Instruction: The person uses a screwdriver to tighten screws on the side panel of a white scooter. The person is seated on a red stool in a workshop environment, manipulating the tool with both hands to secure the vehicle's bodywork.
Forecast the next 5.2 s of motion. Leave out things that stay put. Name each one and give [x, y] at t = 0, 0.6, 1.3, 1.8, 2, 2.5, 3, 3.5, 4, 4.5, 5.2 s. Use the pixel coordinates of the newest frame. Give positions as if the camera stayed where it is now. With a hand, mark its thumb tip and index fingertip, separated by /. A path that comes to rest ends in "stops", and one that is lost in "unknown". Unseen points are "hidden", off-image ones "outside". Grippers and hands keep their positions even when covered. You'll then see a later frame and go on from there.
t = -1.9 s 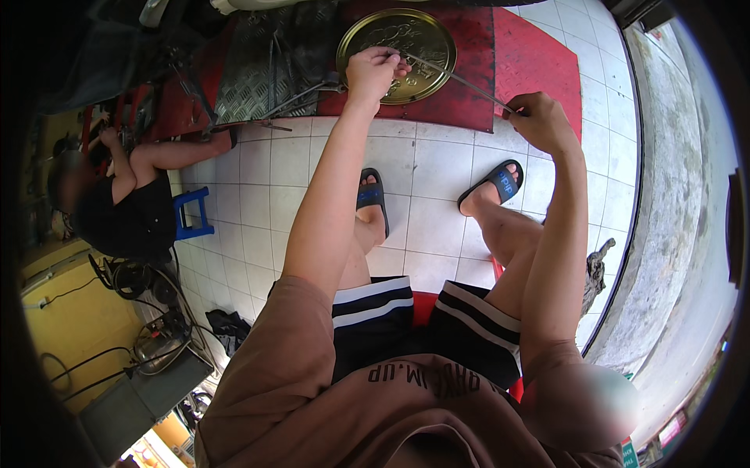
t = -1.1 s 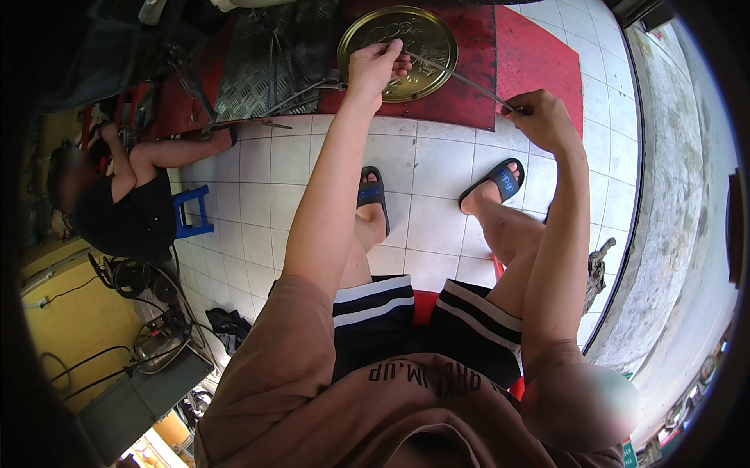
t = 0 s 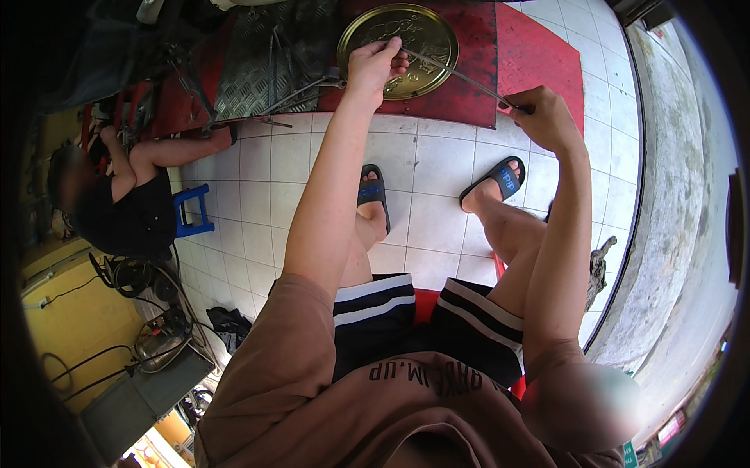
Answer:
blue-handled screwdriver: [483, 89] [484, 83] [450, 98] [458, 59] [441, 68] [405, 83] [373, 110] [344, 132] [456, 49] [488, 5] outside
small dark screw: [398, 47] [398, 46] [367, 43] [357, 46] [352, 54] [332, 41] [306, 25] [270, 6] hidden hidden hidden
left hand: [399, 38]/[403, 47] [397, 38]/[400, 47] [361, 35]/[369, 42] [345, 41]/[351, 41] [338, 47]/[343, 48] [329, 51]/[324, 49] [328, 39]/[321, 39] [281, 10]/[270, 7] unknown
right hand: [516, 109]/[505, 101] [522, 105]/[511, 92] [468, 122]/[458, 106] [524, 73]/[504, 58] [496, 82]/[484, 75] [443, 110]/[434, 100] [395, 164]/[395, 158] [363, 202]/[362, 197] [406, 172]/[405, 170] [463, 123]/[466, 124] [461, 87]/[444, 62]

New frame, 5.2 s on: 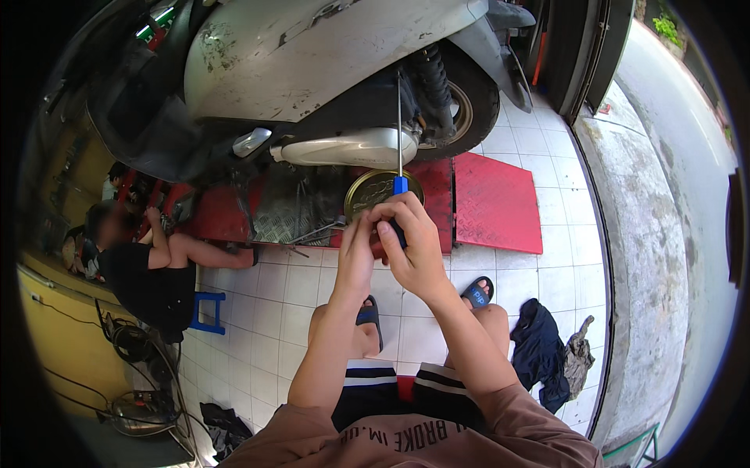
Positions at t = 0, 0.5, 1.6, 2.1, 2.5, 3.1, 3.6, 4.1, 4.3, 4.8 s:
blue-handled screwdriver: [400, 164] [388, 154] [394, 155] [396, 152] [401, 166] [402, 159] [400, 157] [395, 152] [393, 150] [393, 156]
left hand: [362, 203]/[383, 207] [390, 210]/[384, 218] [402, 208]/[389, 218] [410, 211]/[383, 217] [409, 210]/[389, 210] [407, 206]/[390, 209] [417, 208]/[414, 217] [382, 197]/[421, 218] [369, 193]/[406, 199] [403, 206]/[375, 197]
right hand: [385, 224]/[378, 216] [397, 156]/[416, 142] [401, 149]/[387, 162] [409, 146]/[396, 157] [406, 151]/[396, 167] [395, 149]/[393, 166] [397, 153]/[392, 162] [402, 145]/[385, 157] [404, 139]/[385, 148] [389, 151]/[388, 163]

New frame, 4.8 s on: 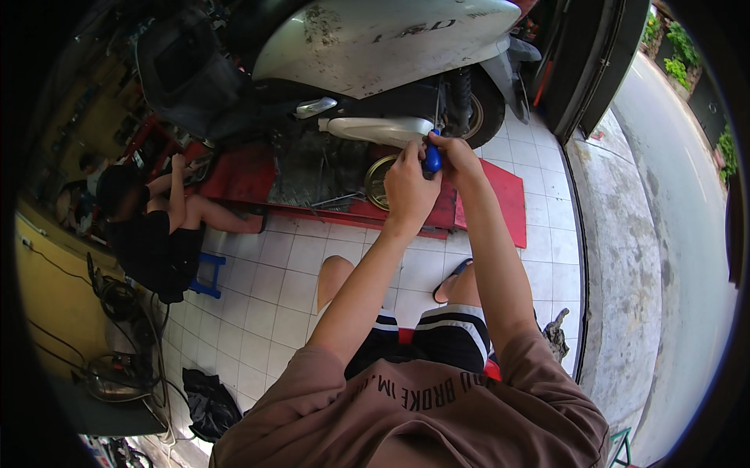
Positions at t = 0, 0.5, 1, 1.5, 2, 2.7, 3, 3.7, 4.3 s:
left hand: [439, 166]/[423, 156] [424, 155]/[450, 157] [449, 173]/[439, 187] [432, 156]/[442, 173] [428, 151]/[447, 163] [442, 156]/[443, 171] [422, 153]/[444, 156] [453, 158]/[437, 165] [428, 146]/[438, 171]
right hand: [430, 131]/[427, 140] [445, 130]/[426, 129] [432, 141]/[437, 152] [429, 131]/[430, 145] [445, 135]/[431, 142] [437, 129]/[427, 140] [445, 135]/[436, 138] [438, 124]/[433, 137] [436, 126]/[420, 134]

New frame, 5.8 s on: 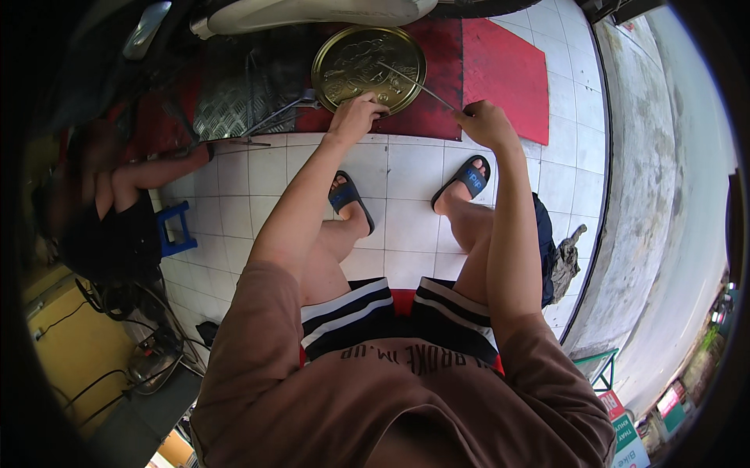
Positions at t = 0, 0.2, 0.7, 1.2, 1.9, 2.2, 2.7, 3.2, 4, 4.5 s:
blue-handled screwdriver: [441, 101] [439, 100] [425, 88] [413, 90] [421, 98] [396, 106] [347, 136] hidden hidden [336, 114]
small dark screw: hidden [379, 106] [326, 96] [318, 76] [324, 80] [295, 71] [278, 48] [300, 21] [275, 13] [244, 12]
left hand: [371, 114]/[386, 109] [377, 110]/[382, 103] [331, 97]/[328, 90] [316, 80]/[319, 69] [320, 81]/[327, 73] [289, 74]/[295, 66] [289, 59]/[280, 41] [328, 56]/[311, 25] [318, 47]/[288, 15] [290, 38]/[252, 12]
right hand: [455, 113]/[463, 121] [454, 112]/[462, 121] [445, 99]/[463, 112] [437, 100]/[458, 108] [450, 112]/[460, 103] [435, 135]/[432, 119] [370, 172]/[372, 144] [367, 164]/[365, 135] [364, 154]/[367, 131] [336, 124]/[339, 97]

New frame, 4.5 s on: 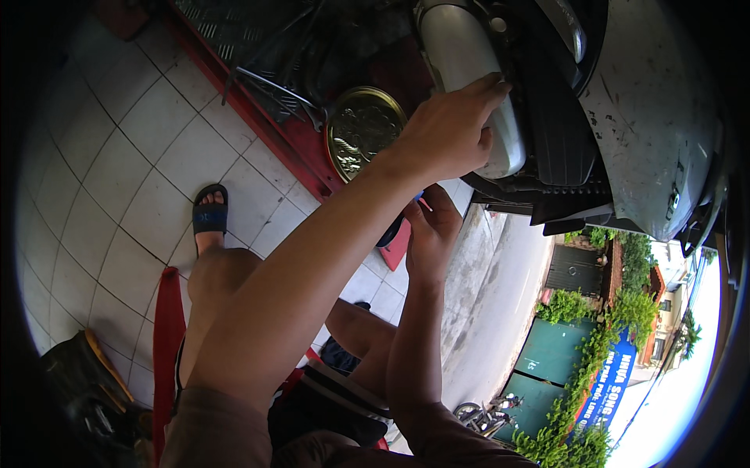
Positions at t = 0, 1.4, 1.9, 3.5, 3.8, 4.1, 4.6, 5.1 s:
blue-handled screwdriver: [424, 194] [431, 180] [466, 135] [459, 113] [481, 128] [489, 130] [470, 125] [501, 128]
left hand: [484, 127]/[504, 85] [492, 102]/[483, 85] [403, 142]/[402, 223] [408, 151]/[382, 165] [431, 198]/[437, 154] [463, 206]/[424, 179] [420, 198]/[444, 159] [450, 158]/[451, 218]
right hand: [406, 196]/[414, 173] [455, 171]/[439, 147] [474, 141]/[449, 110] [458, 111]/[429, 109] [477, 129]/[434, 121] [494, 146]/[452, 111] [476, 117]/[433, 118] [508, 143]/[478, 112]

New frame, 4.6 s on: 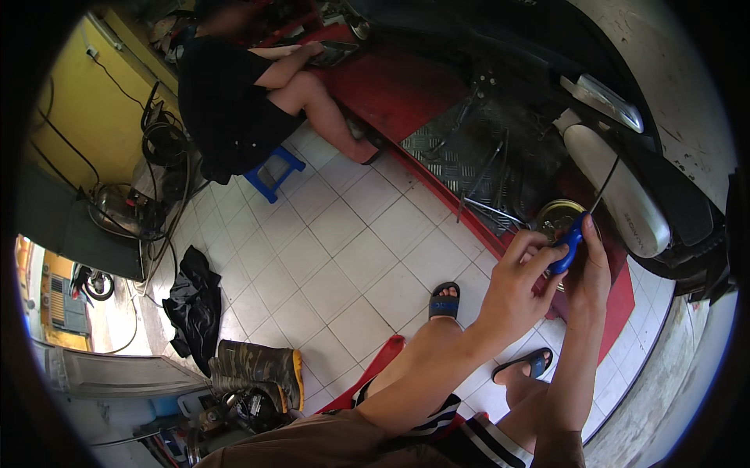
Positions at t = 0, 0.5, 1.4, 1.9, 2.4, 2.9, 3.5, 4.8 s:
blue-handled screwdriver: [585, 219] [596, 216] [603, 216] [606, 226] [581, 214] [603, 216] [600, 218] [593, 220]
left hand: [559, 270]/[561, 243] [559, 242]/[576, 279] [551, 235]/[595, 281] [570, 249]/[608, 285] [556, 263]/[555, 233] [552, 233]/[609, 274] [593, 262]/[582, 291] [568, 233]/[599, 266]
right hand: [592, 212]/[572, 220] [608, 223]/[587, 209] [622, 230]/[604, 205] [621, 242]/[606, 216] [597, 216]/[576, 224] [620, 238]/[600, 214] [616, 221]/[599, 219] [612, 232]/[589, 208]

